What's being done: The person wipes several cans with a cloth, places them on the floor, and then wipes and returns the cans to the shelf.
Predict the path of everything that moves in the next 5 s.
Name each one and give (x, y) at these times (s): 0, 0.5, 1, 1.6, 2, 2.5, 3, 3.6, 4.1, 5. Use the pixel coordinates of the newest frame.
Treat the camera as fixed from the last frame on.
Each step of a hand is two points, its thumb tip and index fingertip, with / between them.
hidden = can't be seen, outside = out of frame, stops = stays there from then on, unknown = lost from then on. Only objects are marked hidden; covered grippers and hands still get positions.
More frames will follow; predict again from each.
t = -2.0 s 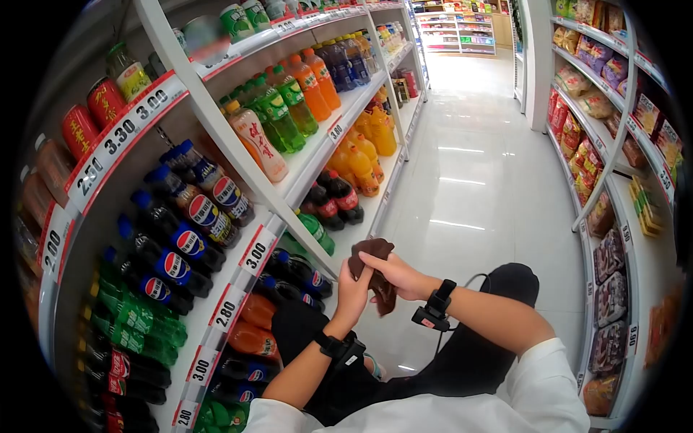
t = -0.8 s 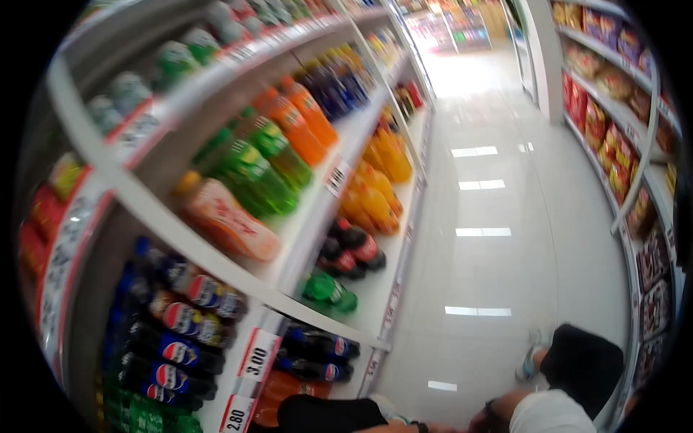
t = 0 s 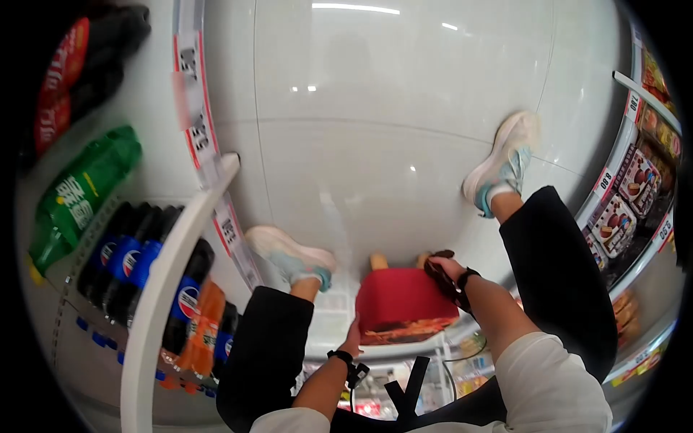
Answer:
brown cloth: (441, 271) (437, 232) (514, 137) (537, 119) hidden hidden hidden hidden hidden hidden
red stool with printed seat: (405, 306) (414, 286) (470, 217) (501, 201) (527, 277) (527, 277) (527, 277) (527, 277) (527, 277) hidden
left hand: (357, 311)/(366, 318) (365, 319)/(379, 317) (392, 265)/(400, 258) (438, 228)/(438, 231) (445, 342)/(422, 298) unknown
right hand: (430, 255)/(427, 262) (426, 224)/(428, 225) (498, 124)/(496, 147) (526, 105)/(520, 123) unknown

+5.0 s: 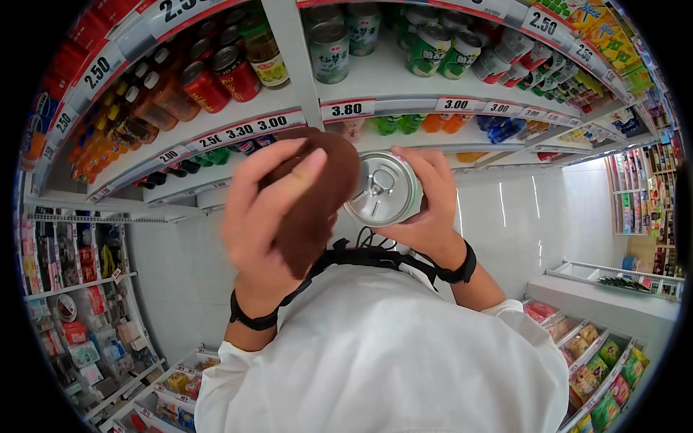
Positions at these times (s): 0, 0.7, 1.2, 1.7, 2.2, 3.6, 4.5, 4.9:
brown cloth: (314, 195) (379, 245) (301, 188) (326, 174) (316, 184) (372, 213) (355, 218) (349, 222)
pale green drink can: (384, 189) (408, 199) (419, 200) (406, 202) (405, 204) (404, 202) (408, 208) (402, 210)
left hand: (327, 202)/(321, 151) (362, 257)/(392, 228) (265, 168)/(292, 125) (321, 193)/(310, 124) (337, 189)/(316, 132) (402, 216)/(394, 176) (372, 199)/(394, 169) (365, 225)/(385, 170)
right hand: (373, 211)/(392, 148) (392, 207)/(410, 161) (391, 221)/(418, 162) (383, 227)/(402, 170) (386, 230)/(403, 174) (387, 212)/(402, 175) (379, 220)/(418, 171) (380, 220)/(411, 173)

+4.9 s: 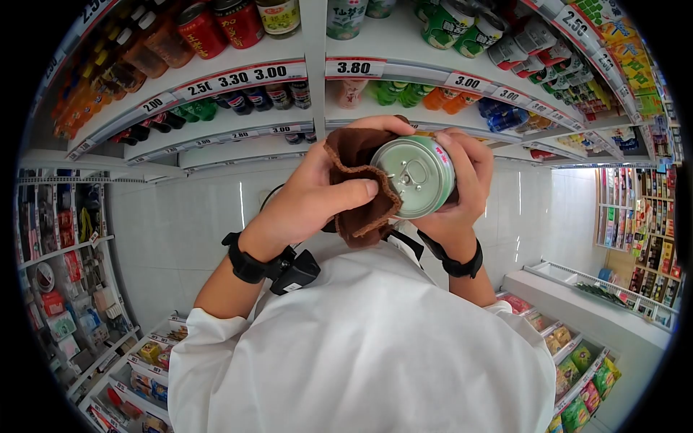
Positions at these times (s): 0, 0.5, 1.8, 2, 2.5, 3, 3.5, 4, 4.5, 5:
brown cloth: (358, 179) (360, 175) (344, 153) (346, 154) (356, 173) (363, 172) (367, 168) (375, 161) (374, 160) (363, 169)
pale green drink can: (415, 175) (415, 181) (417, 165) (416, 165) (410, 172) (410, 165) (412, 164) (413, 163) (413, 169) (443, 165)
left hand: (378, 183)/(405, 125) (358, 178)/(396, 143) (373, 155)/(366, 112) (377, 155)/(372, 108) (400, 183)/(398, 137) (402, 176)/(400, 124) (407, 176)/(403, 128) (404, 153)/(407, 127) (382, 144)/(409, 132) (381, 128)/(407, 124)
right hand: (388, 184)/(434, 133) (405, 180)/(424, 140) (418, 174)/(423, 130) (415, 173)/(422, 129) (407, 180)/(410, 135) (403, 178)/(413, 126) (404, 177)/(410, 128) (401, 170)/(416, 124) (398, 171)/(422, 130) (403, 189)/(446, 123)

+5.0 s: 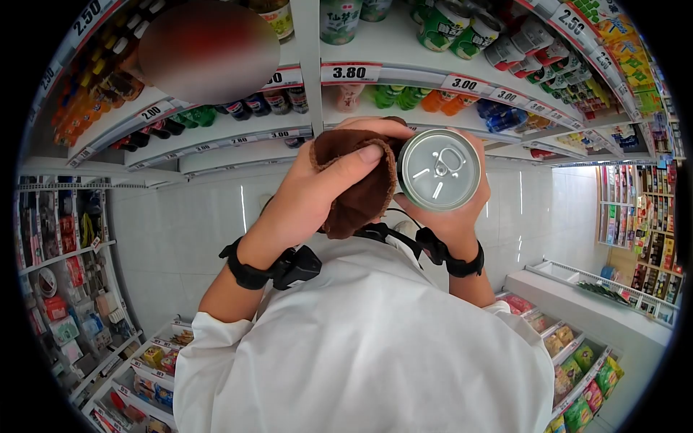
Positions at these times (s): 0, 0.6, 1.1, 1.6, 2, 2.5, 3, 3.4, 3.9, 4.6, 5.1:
brown cloth: (356, 179) (350, 180) (346, 189) (343, 189) (348, 187) (346, 181) (356, 156) (345, 169) (343, 143) (340, 166) (355, 199)
pale green drink can: (439, 171) (422, 179) (409, 187) (402, 191) (406, 174) (412, 165) (436, 153) (404, 165) (411, 174) (410, 173) (390, 197)
left hand: (372, 138)/(400, 132) (382, 156)/(402, 141) (377, 176)/(401, 140) (387, 179)/(399, 150) (384, 155)/(395, 139) (374, 147)/(388, 131) (387, 191)/(385, 133) (382, 209)/(383, 135) (370, 194)/(373, 134) (351, 172)/(360, 145) (362, 198)/(359, 187)
right hand: (398, 196)/(441, 128) (392, 193)/(432, 134) (390, 196)/(419, 144) (404, 194)/(410, 153) (410, 188)/(413, 147) (418, 180)/(434, 136) (407, 187)/(440, 119) (383, 208)/(410, 124) (389, 213)/(417, 123) (401, 189)/(423, 164) (386, 196)/(396, 201)

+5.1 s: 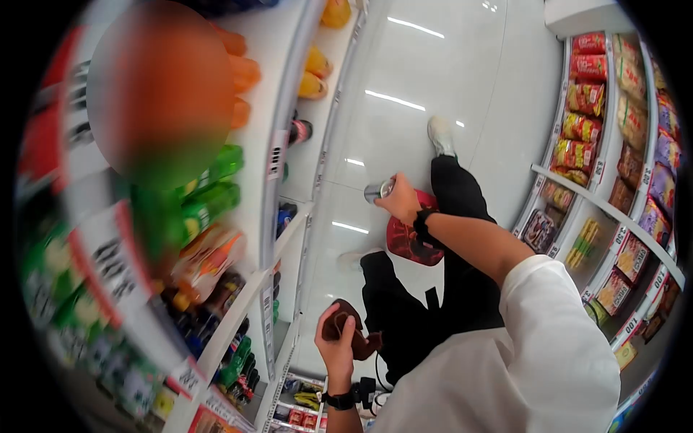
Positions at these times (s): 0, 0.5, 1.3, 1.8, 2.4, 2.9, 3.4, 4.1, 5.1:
brown cloth: (349, 328) (350, 306) (346, 313) (331, 328) outside outside outside outside outside
pale green drink can: (380, 192) (367, 174) (358, 171) (362, 172) (362, 172) (362, 172) (362, 172) (362, 172) hidden
pale green drink can: (141, 385) (141, 385) (141, 385) (141, 385) (141, 385) (137, 385) (129, 385) outside outside
left hand: (351, 317)/(338, 305) (350, 301)/(342, 297) (345, 309)/(336, 305) (329, 319)/(314, 308) outside outside outside outside outside
right hand: (375, 200)/(391, 179) (372, 177)/(368, 166) (366, 174)/(359, 165) (353, 198)/(350, 190) (245, 391)/(238, 383) (161, 408)/(123, 386) (152, 411)/(125, 388) outside outside

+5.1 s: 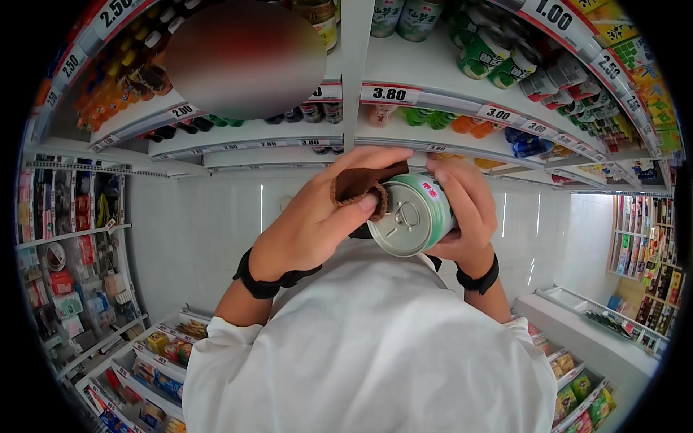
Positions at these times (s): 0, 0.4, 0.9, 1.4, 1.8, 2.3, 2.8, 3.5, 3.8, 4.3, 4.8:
brown cloth: (361, 189) (370, 203) (387, 208) (364, 213) (359, 223) (384, 214) (395, 217) (400, 215) (400, 207) (378, 207) (359, 201)
pale green drink can: (412, 214) (417, 214) (427, 213) (416, 215) (415, 223) (424, 231) (437, 234) (442, 214) (441, 212) (445, 205) (442, 214)
left hand: (373, 200)/(402, 152) (397, 232)/(418, 172) (426, 236)/(427, 179) (392, 190)/(409, 175) (388, 242)/(414, 183) (371, 231)/(416, 195) (383, 236)/(422, 218) (423, 239)/(432, 182) (424, 225)/(427, 181) (398, 175)/(415, 165) (371, 180)/(391, 156)
right hand: (406, 216)/(434, 167) (420, 214)/(430, 176) (415, 216)/(436, 175) (408, 217)/(431, 172) (408, 221)/(430, 180) (419, 221)/(427, 189) (419, 227)/(432, 192) (417, 217)/(447, 173) (416, 211)/(445, 171) (410, 216)/(451, 167) (407, 235)/(445, 171)

